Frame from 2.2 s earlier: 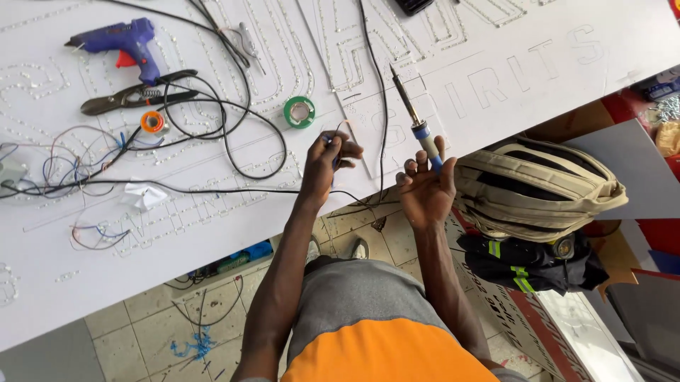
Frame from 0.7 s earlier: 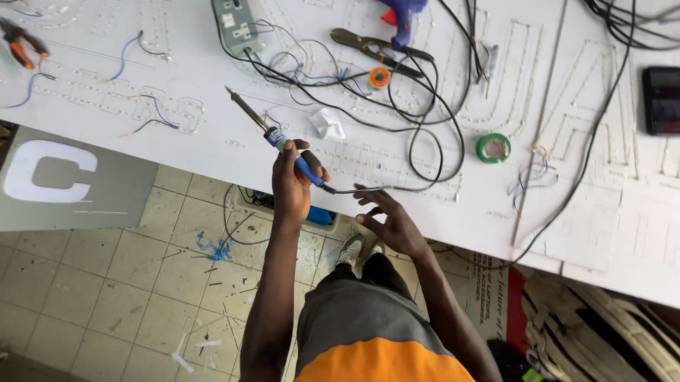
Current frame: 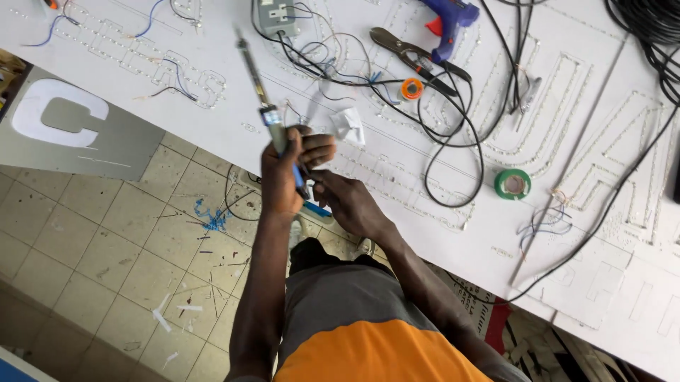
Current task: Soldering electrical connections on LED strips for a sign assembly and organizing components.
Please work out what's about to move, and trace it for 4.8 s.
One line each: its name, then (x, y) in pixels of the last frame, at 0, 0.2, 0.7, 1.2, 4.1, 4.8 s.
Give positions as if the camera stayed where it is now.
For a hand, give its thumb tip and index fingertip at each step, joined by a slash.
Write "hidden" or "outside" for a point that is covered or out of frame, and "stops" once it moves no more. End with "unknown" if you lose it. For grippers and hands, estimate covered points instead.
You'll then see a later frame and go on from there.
blue and cream soldering iron: (272, 119) (166, 88) (178, 35) (188, 26) (459, 81) (423, 97)
gray power socket box: (275, 15) (275, 15) (275, 15) (279, 0) outside outside
left hand: (293, 131)/(305, 135) (211, 99)/(214, 102) (212, 61)/(209, 57) (221, 47)/(220, 44) (444, 100)/(444, 90) (412, 122)/(406, 117)
right hand: (321, 188)/(307, 177) (286, 163)/(274, 151) (267, 12)/(264, 3) outside outside outside

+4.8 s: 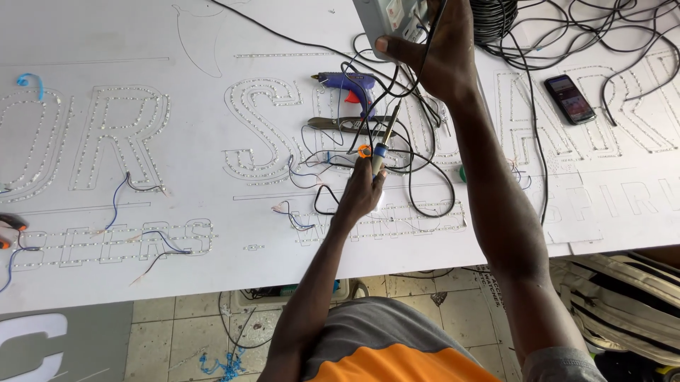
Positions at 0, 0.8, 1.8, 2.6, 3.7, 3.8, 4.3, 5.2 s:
blue and cream soldering iron: (380, 151) (377, 164) (342, 112) (312, 111) hidden hidden (219, 69) (145, 63)
gray power socket box: (391, 19) (397, 24) (426, 56) (394, 137) (385, 151) stops
left hand: (384, 172)/(376, 170) (385, 182)/(386, 179) (358, 124)/(354, 118) (334, 111)/(330, 109) (359, 201)/(365, 170) (352, 217)/(362, 200) (255, 92)/(264, 86) (158, 102)/(160, 90)
right hand: (375, 39)/outside (378, 43)/outside (404, 81)/(468, 21) (377, 148)/(416, 120) unknown

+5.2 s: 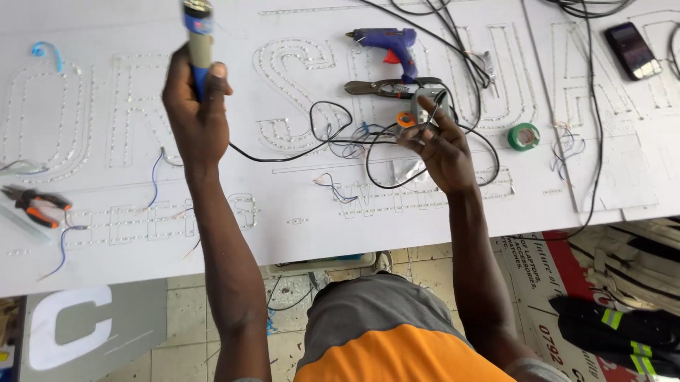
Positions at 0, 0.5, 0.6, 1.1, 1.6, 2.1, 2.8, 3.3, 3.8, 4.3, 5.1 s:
blue and cream soldering iron: (198, 21) (342, 104) (345, 112) (365, 150) (411, 137) (526, 121) (651, 33) outside (481, 72) (448, 78) (671, 8)
left hand: (214, 68)/(212, 54) (322, 123)/(323, 108) (326, 129)/(327, 112) (338, 158)/(347, 144) (390, 180)/(401, 159) (367, 143)/(381, 101) (438, 156)/(438, 105) (418, 118)/(420, 114) (418, 83)/(424, 78) (357, 107)/(356, 95) (402, 114)/(410, 107)
right hand: (424, 133)/(421, 98) (478, 127)/(470, 110) (484, 123)/(474, 112) (444, 149)/(443, 126) (361, 178)/(362, 179) (497, 123)/(489, 120) (677, 2)/outside outside (441, 102)/(453, 91) (413, 106)/(424, 98) (631, 5)/outside

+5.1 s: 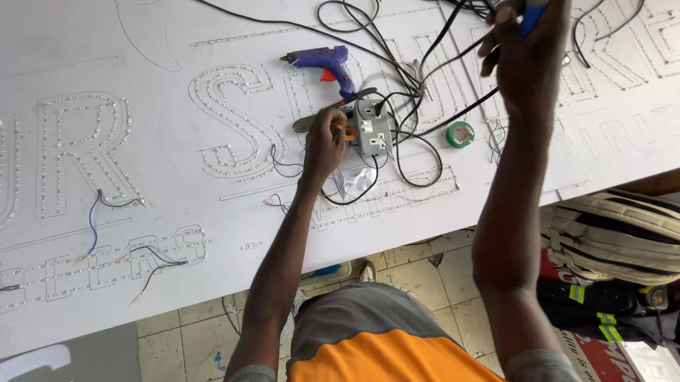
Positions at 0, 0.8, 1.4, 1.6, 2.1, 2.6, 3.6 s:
blue and cream soldering iron: (534, 11) (243, 56) (191, 69) (219, 64) (300, 47) (375, 85) (127, 271)
gray power socket box: (373, 126) (373, 126) (370, 125) (385, 113) (541, 49) (479, 76) (233, 222)
left hand: (340, 127)/(346, 120) (254, 111)/(278, 103) (218, 104)/(230, 98) (233, 105)/(248, 99) (326, 88)/(321, 95) (409, 121)/(392, 125) (230, 229)/(187, 261)
right hand: (504, 11)/(515, 2) (256, 94)/(257, 64) (355, 149)/(395, 116) (389, 125)/(415, 108) (547, 68)/(596, 26) (477, 115)/(530, 69) (319, 240)/(315, 231)

